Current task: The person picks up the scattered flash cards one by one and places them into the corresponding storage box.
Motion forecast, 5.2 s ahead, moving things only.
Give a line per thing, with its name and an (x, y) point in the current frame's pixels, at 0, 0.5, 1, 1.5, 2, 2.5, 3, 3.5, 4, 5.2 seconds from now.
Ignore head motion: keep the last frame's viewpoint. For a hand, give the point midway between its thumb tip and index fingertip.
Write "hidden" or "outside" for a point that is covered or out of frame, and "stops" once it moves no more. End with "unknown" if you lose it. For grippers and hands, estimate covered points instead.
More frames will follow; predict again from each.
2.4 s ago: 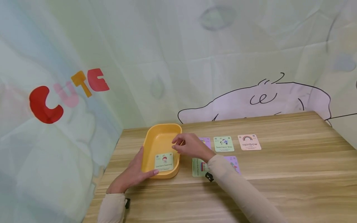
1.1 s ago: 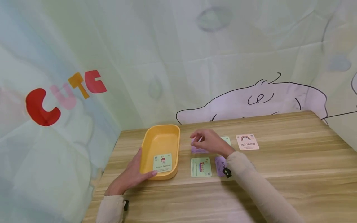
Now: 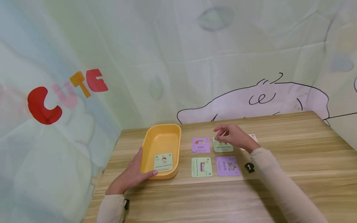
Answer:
right hand: (207, 135) (216, 134) (226, 134) (233, 133) (235, 133) (235, 133) (235, 134) (236, 137) stops

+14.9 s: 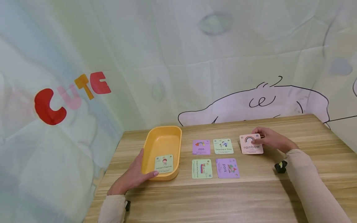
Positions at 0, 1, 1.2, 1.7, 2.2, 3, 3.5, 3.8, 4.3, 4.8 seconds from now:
pink rainbow flash card: (251, 144) (249, 139) (248, 138) (245, 138) (240, 138) (230, 138) (222, 138) (217, 139) (207, 139) (198, 141)
right hand: (244, 140) (242, 135) (241, 134) (238, 134) (234, 135) (223, 134) (215, 134) (210, 135) (201, 136) (192, 138)

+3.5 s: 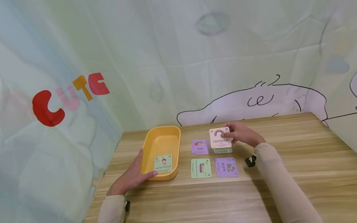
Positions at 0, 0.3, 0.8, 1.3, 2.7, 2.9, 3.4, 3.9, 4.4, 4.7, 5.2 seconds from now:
pink rainbow flash card: (220, 138) (215, 138) (206, 139) (197, 141) (175, 146) (173, 147) (167, 150) (163, 152) stops
right hand: (213, 134) (208, 135) (200, 135) (191, 138) (170, 142) (168, 143) (162, 147) (158, 149) stops

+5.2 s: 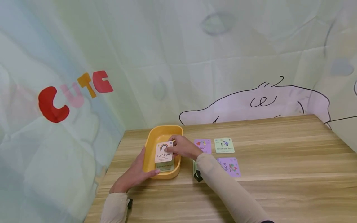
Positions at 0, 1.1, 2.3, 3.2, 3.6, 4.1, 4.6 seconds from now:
right hand: (160, 148) (160, 147) (162, 147) (163, 148) (171, 146) (185, 143) (195, 143)

